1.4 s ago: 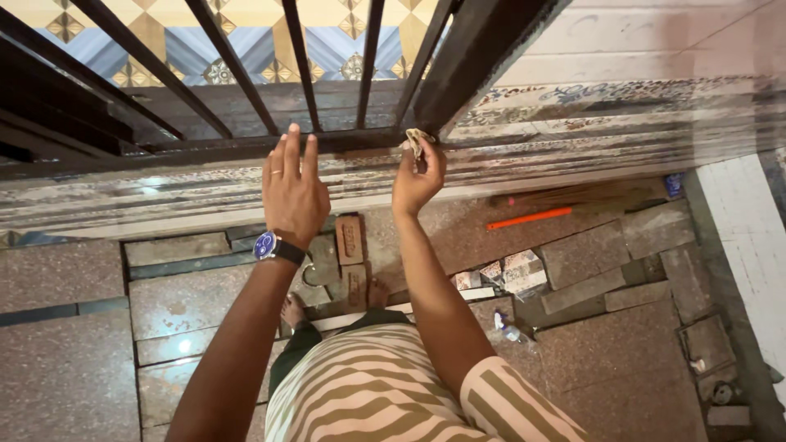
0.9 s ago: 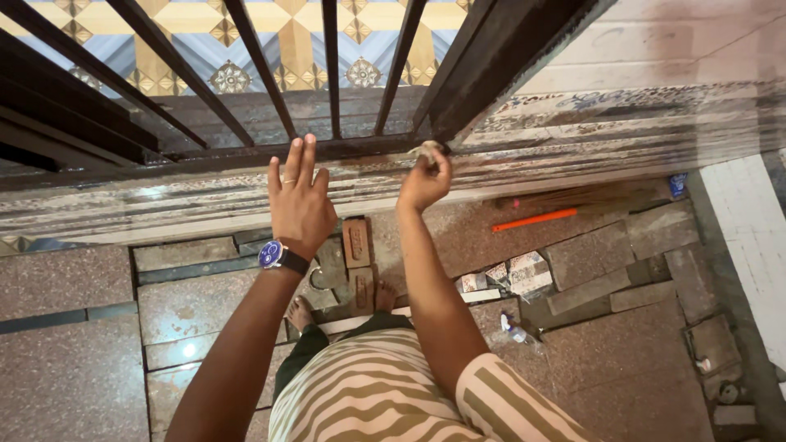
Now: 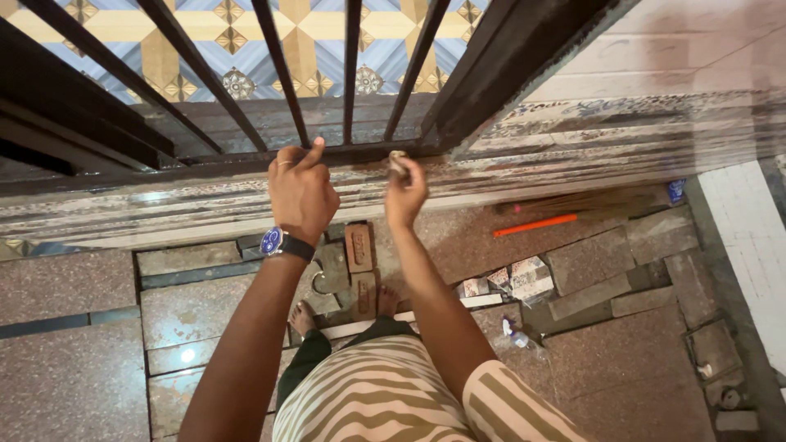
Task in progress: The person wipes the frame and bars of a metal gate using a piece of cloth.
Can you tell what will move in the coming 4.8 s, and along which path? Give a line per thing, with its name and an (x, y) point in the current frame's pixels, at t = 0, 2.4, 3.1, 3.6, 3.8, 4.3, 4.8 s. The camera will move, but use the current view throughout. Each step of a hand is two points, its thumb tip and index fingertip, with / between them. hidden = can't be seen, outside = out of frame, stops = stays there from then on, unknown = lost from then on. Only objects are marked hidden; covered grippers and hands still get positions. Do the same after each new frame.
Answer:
small beige cloth: (398, 163) (333, 164) (284, 152) (248, 161) (260, 158) (149, 174) (193, 167)
left hand: (321, 179)/(322, 180) outside outside outside outside outside outside
right hand: (395, 171)/(399, 161) (335, 160)/(339, 160) (284, 150)/(289, 148) (248, 164)/(249, 158) (256, 162)/(261, 159) (158, 176)/(156, 170) (190, 165)/(191, 161)

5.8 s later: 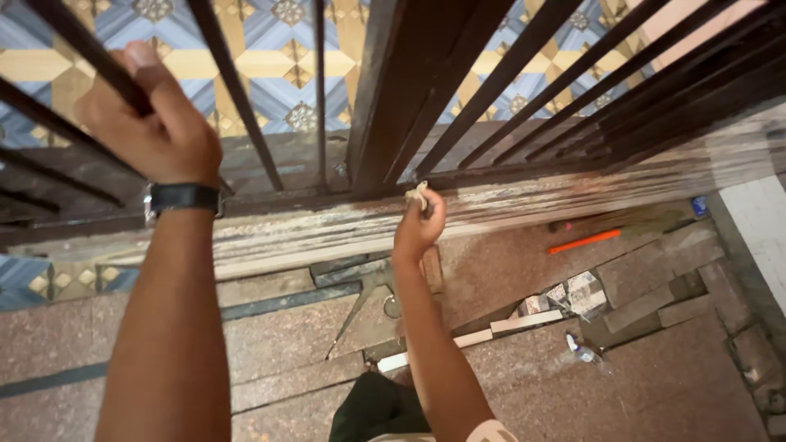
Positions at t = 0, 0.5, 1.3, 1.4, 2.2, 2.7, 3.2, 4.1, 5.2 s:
small beige cloth: (418, 196) (378, 201) (376, 201) (363, 204) (345, 212) (367, 209) (293, 213) (288, 213) (230, 238)
left hand: (136, 51)/(159, 111) (143, 43)/(165, 96) (154, 51)/(176, 104) (153, 53)/(178, 108) (242, 82)/(255, 103) (289, 133)/(274, 104) (89, 155)/(86, 119) (112, 145)/(153, 155) (228, 236)/(223, 236)
right hand: (415, 196)/(422, 190) (373, 202)/(375, 197) (371, 200)/(374, 196) (358, 201)/(364, 196) (343, 211)/(350, 206) (363, 207)/(365, 203) (295, 212)/(299, 207) (289, 206)/(290, 209) (254, 254)/(245, 232)

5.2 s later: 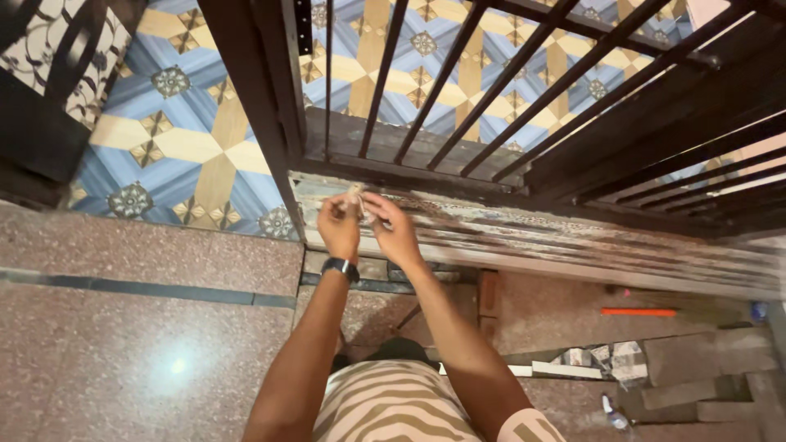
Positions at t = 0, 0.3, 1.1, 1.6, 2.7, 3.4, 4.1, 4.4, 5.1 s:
small beige cloth: (356, 200) (344, 187) (357, 210) (312, 190) (323, 210) (277, 192) (271, 177) (323, 194) (319, 185)
left hand: (352, 199)/(347, 198) (349, 189)/(344, 194) (366, 204)/(366, 205) (320, 183)/(320, 189) (331, 209)/(326, 210) (282, 195)/(277, 199) (282, 181)/(267, 179) (328, 197)/(323, 196) (324, 190)/(318, 187)
right hand: (374, 216)/(372, 197) (433, 209)/(434, 189) (433, 197)/(432, 166) (433, 193)/(430, 159) (433, 189)/(438, 160) (434, 184)/(440, 158) (442, 186)/(444, 157) (441, 184)/(446, 158) (445, 182)/(450, 160)

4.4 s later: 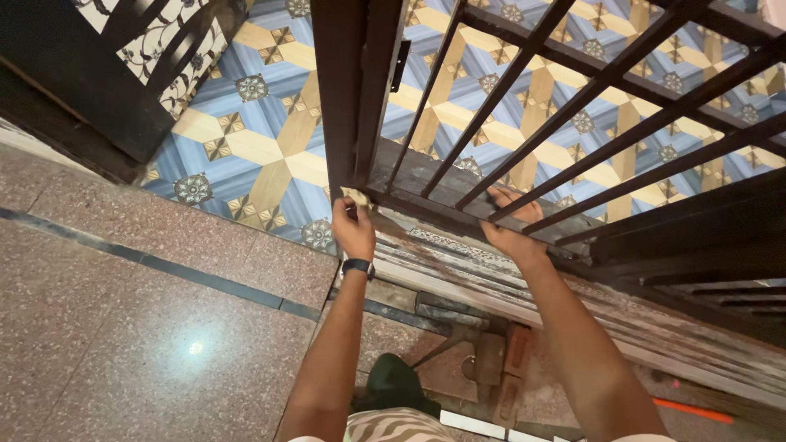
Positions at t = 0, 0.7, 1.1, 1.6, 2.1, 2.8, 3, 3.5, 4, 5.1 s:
small beige cloth: (356, 199) (355, 190) (363, 167) (370, 144) (374, 132) (401, 73) (392, 117) (414, 35) (412, 48) (385, 114)
left hand: (360, 203)/(355, 201) (359, 195)/(354, 192) (363, 175)/(362, 171) (362, 156)/(365, 150) (367, 144)/(366, 138) (402, 99)/(396, 92) (393, 130)/(388, 125) (411, 62)/(410, 54) (407, 71)/(404, 63) (391, 126)/(382, 123)
right hand: (480, 214)/(490, 188) (484, 213)/(494, 191) (485, 216)/(495, 196) (488, 217)/(496, 192) (488, 215)/(497, 192) (492, 218)/(504, 194) stops

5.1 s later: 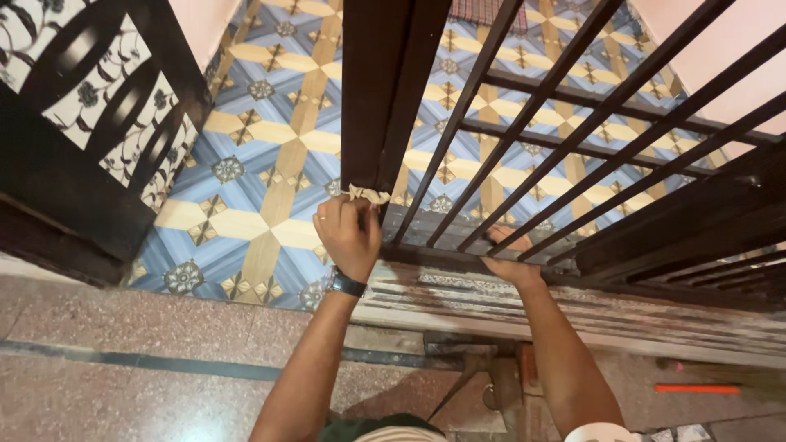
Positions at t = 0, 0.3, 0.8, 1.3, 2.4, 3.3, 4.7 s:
small beige cloth: (367, 195) (374, 64) (370, 172) (378, 181) (400, 170) (442, 28) hidden
left hand: (374, 203)/(367, 203) (381, 91)/(366, 90) (374, 182)/(368, 182) (390, 188)/(384, 187) (399, 182)/(399, 177) (437, 64)/(436, 47) outside
right hand: (477, 247)/(484, 230) (480, 250)/(485, 230) (475, 246)/(484, 229) (479, 251)/(483, 232) (465, 145)/(471, 115) (459, 115)/(458, 106) (467, 129)/(463, 111)

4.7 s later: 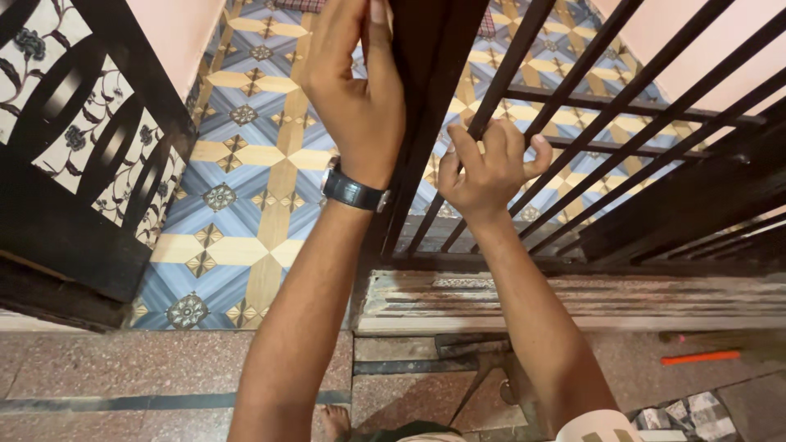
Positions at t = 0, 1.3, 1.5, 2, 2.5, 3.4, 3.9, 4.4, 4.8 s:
small beige cloth: hidden (367, 77) (366, 79) (357, 161) (350, 229) (350, 205) (346, 251) (344, 252) (350, 274)
left hand: (377, 23)/outside (384, 108)/(370, 93) (381, 110)/(372, 98) (365, 186)/(362, 177) (360, 243)/(356, 237) (346, 225)/(347, 212) (345, 252)/(345, 250) (342, 251)/(343, 240) (351, 270)/(344, 270)
right hand: (459, 144)/(453, 128) (459, 142)/(451, 131) (459, 142)/(453, 132) (453, 148)/(449, 134) (456, 149)/(448, 132) (450, 147)/(444, 132) (449, 147)/(442, 131) (444, 146)/(436, 126) (443, 146)/(433, 126)

